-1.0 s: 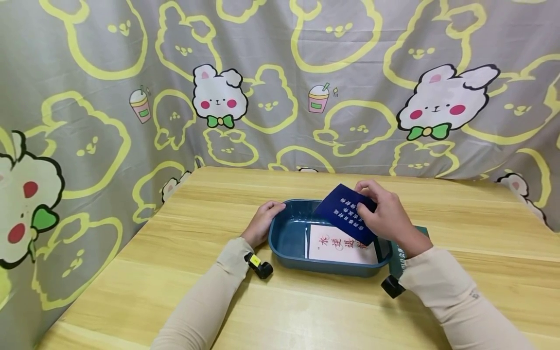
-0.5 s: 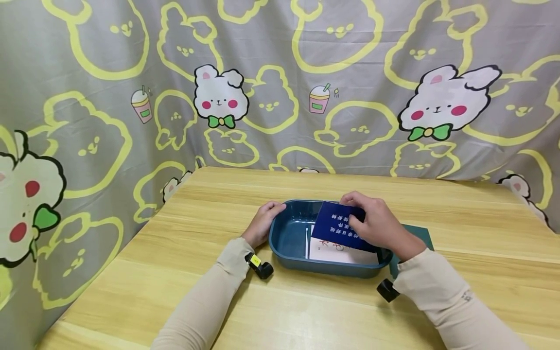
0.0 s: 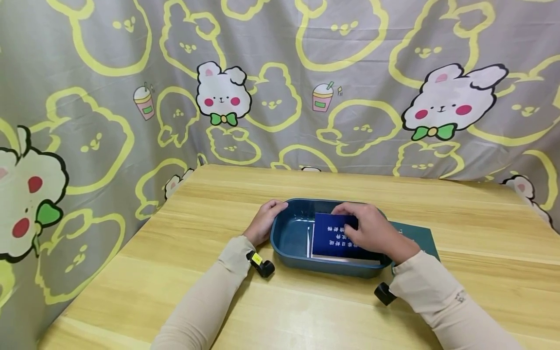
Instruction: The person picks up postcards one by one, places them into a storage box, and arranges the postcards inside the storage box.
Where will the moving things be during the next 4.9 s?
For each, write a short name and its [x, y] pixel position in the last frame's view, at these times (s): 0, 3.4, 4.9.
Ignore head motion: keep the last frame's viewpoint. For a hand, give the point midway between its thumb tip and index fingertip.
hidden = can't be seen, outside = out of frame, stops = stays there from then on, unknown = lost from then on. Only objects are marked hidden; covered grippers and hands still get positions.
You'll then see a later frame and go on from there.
green postcard with two lines of text: [417, 243] [417, 218] hidden
right hand: [341, 221] [433, 214] unknown

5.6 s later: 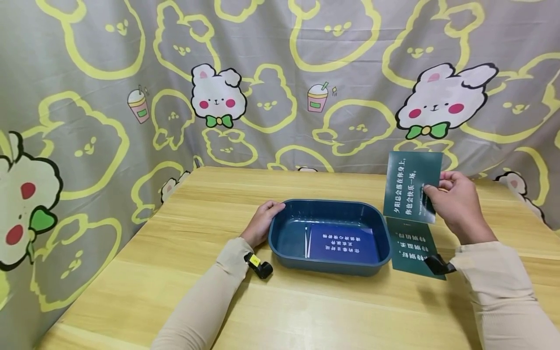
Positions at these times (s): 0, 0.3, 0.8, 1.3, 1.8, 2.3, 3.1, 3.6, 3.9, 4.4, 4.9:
green postcard with two lines of text: [413, 187] [411, 186] [405, 186] [398, 185] [389, 187] [379, 191] [364, 200] [356, 206] [352, 210] [346, 221] [345, 236]
right hand: [430, 182] [428, 181] [424, 179] [419, 177] [408, 178] [397, 178] [376, 185] [366, 189] [360, 194] [349, 205] [340, 220]

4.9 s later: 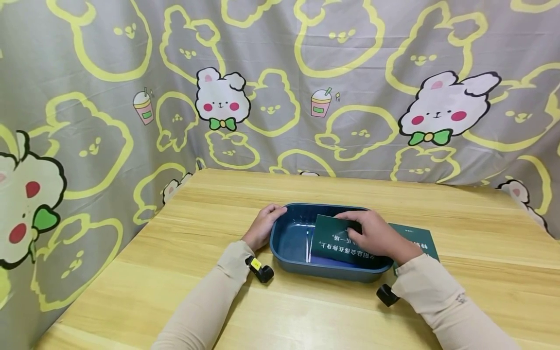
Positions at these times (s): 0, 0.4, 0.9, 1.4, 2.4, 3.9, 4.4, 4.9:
green postcard with three lines of text: [417, 245] [417, 245] [417, 245] [417, 245] [416, 251] [417, 229] [417, 222] [418, 213]
right hand: [342, 225] [342, 229] [343, 235] [345, 225] [419, 244] [428, 222] [428, 216] [431, 210]

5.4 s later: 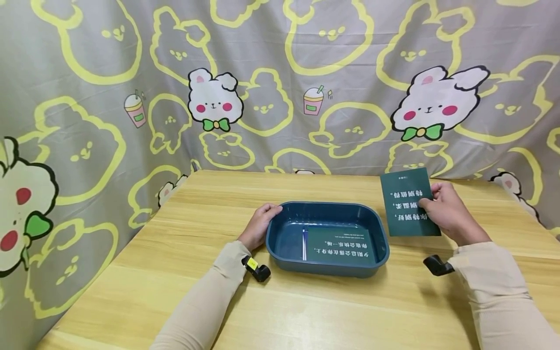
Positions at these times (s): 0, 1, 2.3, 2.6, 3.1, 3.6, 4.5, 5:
green postcard with three lines of text: [409, 202] [411, 194] [387, 192] [379, 195] [370, 196] [358, 202] [341, 223] [340, 238]
right hand: [426, 198] [430, 188] [408, 182] [401, 183] [390, 185] [376, 189] [351, 209] [341, 225]

